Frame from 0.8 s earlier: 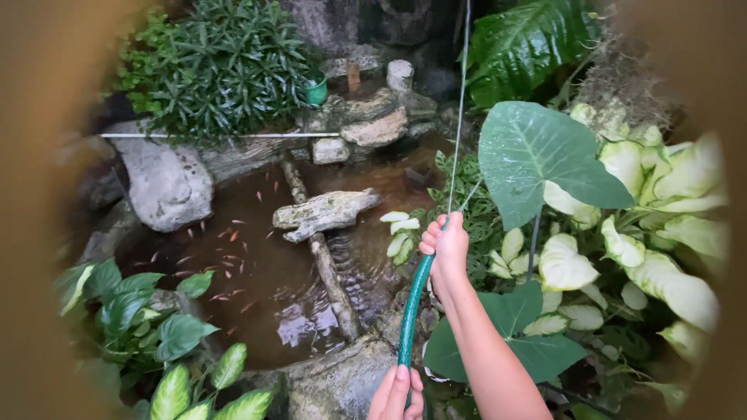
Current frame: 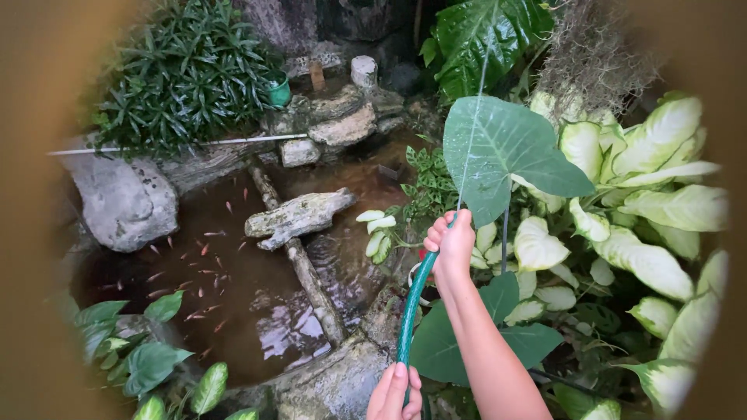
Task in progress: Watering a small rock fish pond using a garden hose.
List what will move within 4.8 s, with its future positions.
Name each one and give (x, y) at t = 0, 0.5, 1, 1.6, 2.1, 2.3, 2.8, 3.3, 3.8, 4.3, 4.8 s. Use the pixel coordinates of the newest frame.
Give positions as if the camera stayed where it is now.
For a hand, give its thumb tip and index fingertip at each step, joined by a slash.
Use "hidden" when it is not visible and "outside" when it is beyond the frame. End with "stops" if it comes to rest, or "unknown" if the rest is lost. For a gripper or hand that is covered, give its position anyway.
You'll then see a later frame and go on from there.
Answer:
green garden hose: (411, 306) (416, 298) (410, 299) (404, 296) (397, 303) (395, 307) (387, 315) (385, 315) (397, 323) (387, 333) (395, 332)
left hand: (396, 367)/(414, 384) (399, 362)/(418, 379) (396, 359)/(414, 376) (392, 359)/(409, 375) (384, 365)/(402, 380) (382, 366)/(400, 383) (374, 376)/(394, 391) (369, 378)/(391, 394) (380, 383)/(399, 399) (375, 385)/(395, 399) (381, 383)/(399, 399)
right hand: (456, 210)/(449, 220) (466, 200)/(458, 209) (451, 207)/(443, 216) (446, 202)/(439, 210) (431, 209)/(424, 218) (441, 217)/(433, 224) (425, 224)/(417, 233) (421, 222)/(415, 231) (448, 238)/(440, 245) (426, 249)/(417, 259) (433, 253)/(425, 263)

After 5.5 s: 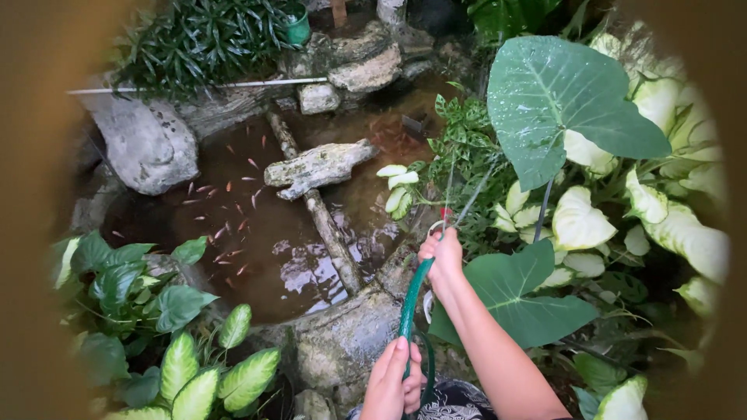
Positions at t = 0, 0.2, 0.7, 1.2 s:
green garden hose: (410, 299) (405, 303) (404, 308) (404, 329)
left hand: (399, 342)/(416, 358) (394, 342)/(412, 357) (390, 348)/(407, 365) (392, 368)/(410, 380)
right hand: (447, 226)/(439, 235) (438, 236)/(432, 245) (445, 244)/(438, 254) (433, 271)/(427, 281)

